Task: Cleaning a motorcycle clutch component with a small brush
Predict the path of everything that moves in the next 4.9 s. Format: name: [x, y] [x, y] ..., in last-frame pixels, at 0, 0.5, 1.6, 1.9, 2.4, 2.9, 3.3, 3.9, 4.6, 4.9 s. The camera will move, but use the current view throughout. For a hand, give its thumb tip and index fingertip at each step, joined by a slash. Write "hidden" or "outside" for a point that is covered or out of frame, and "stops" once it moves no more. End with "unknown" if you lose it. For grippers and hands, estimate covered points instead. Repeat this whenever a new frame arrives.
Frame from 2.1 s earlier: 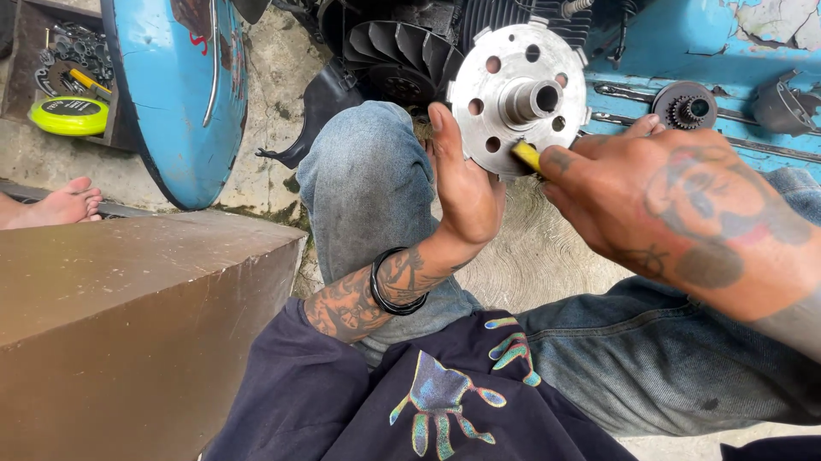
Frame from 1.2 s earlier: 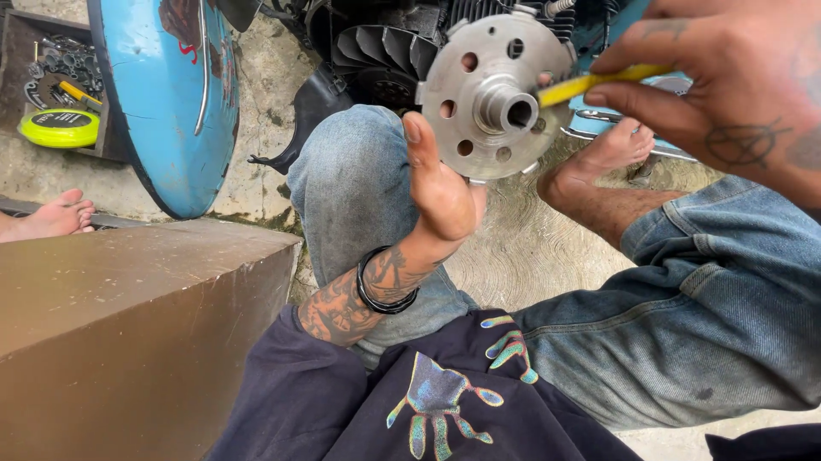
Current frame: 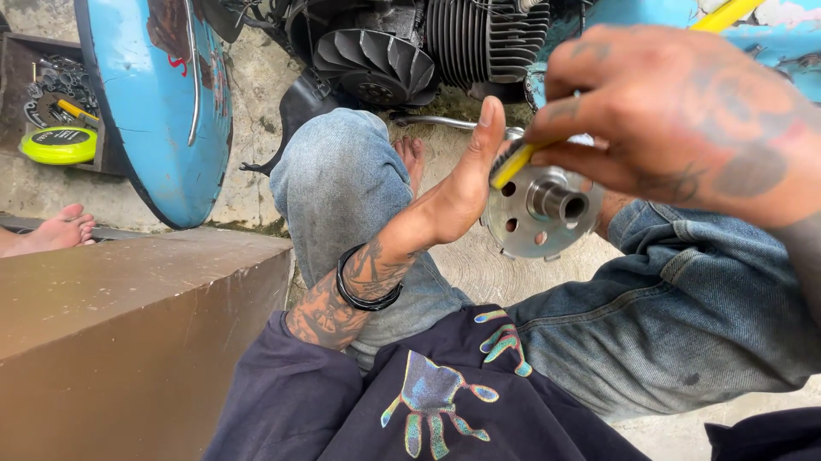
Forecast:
silver perforated clutch hub plate: [544, 200] [545, 204] [471, 97] [484, 101] [530, 141] [544, 172] [539, 204] [514, 123] [469, 89] [473, 97]
small yellow-handled brush: [516, 163] [520, 174] [539, 127] [553, 115] [557, 73] [573, 82] [507, 163] [506, 87] [564, 102] [577, 76]
left hand: [484, 123]/[510, 103] [470, 113]/[501, 91] [409, 82]/[465, 51] [427, 86]/[480, 59] [490, 101]/[545, 88] [454, 90]/[562, 123] [464, 106]/[490, 107] [414, 94]/[521, 70] [385, 81]/[434, 36] [411, 89]/[461, 56]
right hand: [543, 155]/[553, 139] [540, 169]/[556, 155] [555, 123]/[565, 107] [571, 100]/[570, 90] [581, 70]/[587, 49] [573, 95]/[572, 74] [528, 152]/[539, 136] [526, 115]/[556, 102] [576, 109]/[573, 81] [589, 84]/[589, 57]

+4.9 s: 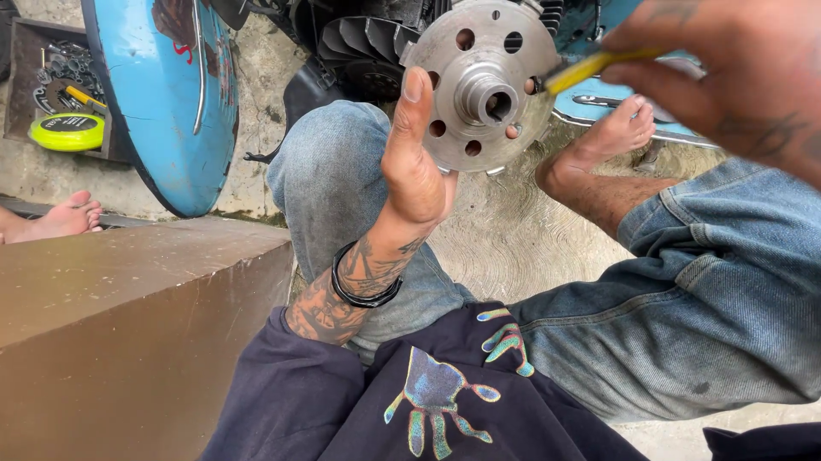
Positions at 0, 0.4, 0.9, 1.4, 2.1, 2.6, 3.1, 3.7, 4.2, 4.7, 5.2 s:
silver perforated clutch hub plate: [480, 87] [527, 132] [550, 201] [488, 89] [464, 73] [473, 86] [503, 109] [564, 123] [585, 128] [540, 94] [550, 60]
small yellow-handled brush: [590, 67] [564, 46] [515, 163] [577, 52] [460, 148] [560, 101] [617, 6] [694, 24] [752, 69] [715, 63] outside
left hand: [415, 78]/[468, 44] [461, 89]/[539, 76] [478, 100]/[546, 129] [396, 68]/[485, 33] [406, 89]/[459, 46] [454, 96]/[479, 55] [479, 85]/[510, 57] [549, 91]/[596, 78] [559, 91]/[617, 89] [500, 60]/[574, 50] [562, 66]/[564, 38]
right hand: [602, 75]/[603, 47] [588, 52]/[601, 19] [535, 157]/[544, 141] [583, 69]/[608, 55] [511, 151]/[520, 165] [559, 97]/[563, 82] [586, 36]/[582, 2] [684, 41]/outside [738, 84]/[761, 67] [635, 96]/[638, 82] [644, 12]/outside

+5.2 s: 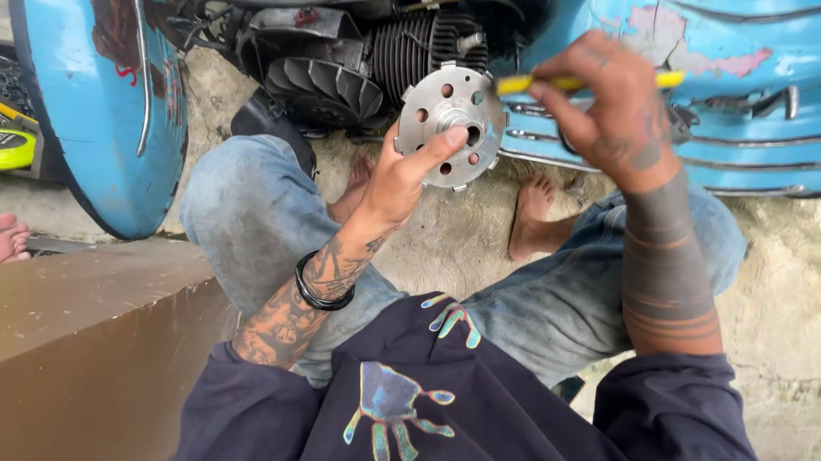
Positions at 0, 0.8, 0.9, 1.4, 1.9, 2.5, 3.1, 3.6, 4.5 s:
silver perforated clutch hub plate: [452, 127] [478, 146] [479, 154] [484, 142] [432, 62] [459, 77] [452, 71] [464, 69] [497, 153]
small yellow-handled brush: [571, 83] [531, 101] [529, 99] [548, 84] [478, 99] [464, 112] [459, 113] [552, 98] [551, 82]
left hand: [459, 134]/[464, 109] [498, 149]/[498, 127] [493, 149]/[497, 129] [504, 128]/[505, 118] [398, 49]/[413, 51] [440, 90]/[455, 58] [427, 94]/[444, 53] [477, 74]/[484, 72] [510, 146]/[507, 139]
right hand: [523, 92]/[529, 82] [497, 105]/[499, 95] [494, 106]/[495, 96] [509, 91]/[509, 83] [482, 109]/[481, 103] [473, 128]/[470, 121] [469, 127]/[466, 119] [513, 103]/[515, 96] [498, 108]/[500, 101]

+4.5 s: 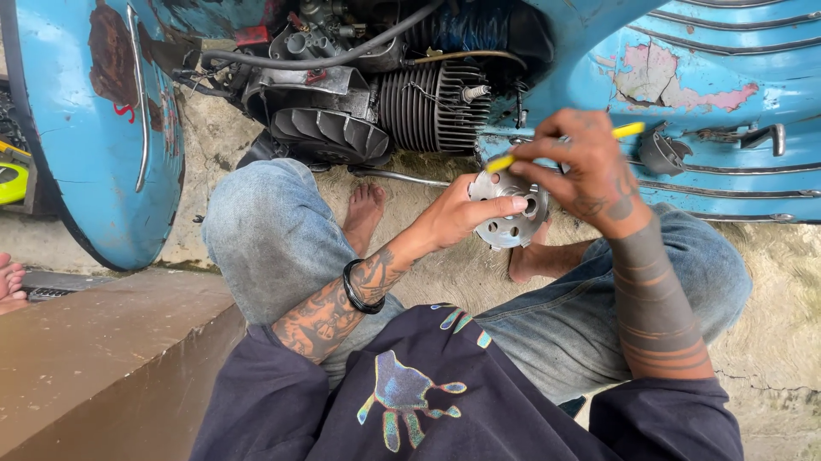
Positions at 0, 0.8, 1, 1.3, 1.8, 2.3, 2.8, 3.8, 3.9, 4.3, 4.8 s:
silver perforated clutch hub plate: [508, 207] [493, 137] [483, 133] [478, 129] [479, 138] [498, 172] [505, 212] [497, 222] [498, 218] [501, 192] [483, 164]
small yellow-handled brush: [562, 147] [497, 173] [460, 162] [462, 165] [562, 174] [589, 149] [563, 163] [537, 170] [534, 171] [524, 173] [488, 167]
left hand: [522, 206]/[516, 189] [433, 133]/[495, 131] [425, 139]/[477, 124] [425, 144]/[468, 117] [449, 146]/[465, 118] [503, 176]/[506, 158] [521, 202]/[525, 194] [502, 170]/[529, 185] [501, 167]/[528, 175] [499, 170]/[518, 165] [467, 144]/[499, 143]
right hand: [510, 169]/[511, 161] [479, 166]/[485, 168] [469, 165]/[476, 162] [477, 173]/[479, 169] [529, 167]/[526, 161] [552, 139]/[556, 132] [519, 174]/[518, 162] [499, 196]/[499, 193] [495, 190]/[500, 190] [521, 182]/[517, 161] [515, 169]/[515, 154]

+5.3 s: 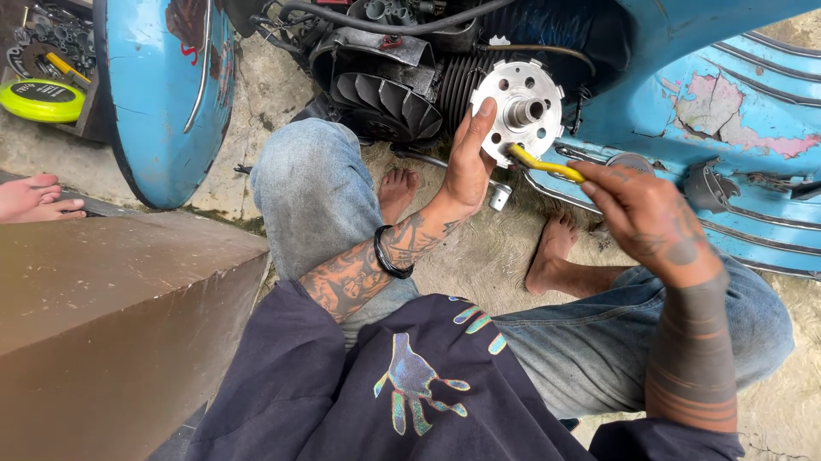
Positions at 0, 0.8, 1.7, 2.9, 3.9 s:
silver perforated clutch hub plate: [518, 113] [527, 130] [528, 135] [535, 158] [523, 133]
small yellow-handled brush: [549, 168] [553, 175] [602, 145] [573, 143] [524, 180]
left hand: [488, 103]/[510, 94] [500, 113]/[519, 93] [502, 108]/[534, 100] [512, 112]/[559, 126] [505, 141]/[508, 115]
right hand: [589, 189]/[570, 163] [589, 191]/[571, 168] [634, 164]/[630, 136] [602, 171]/[591, 146] [545, 207]/[531, 178]

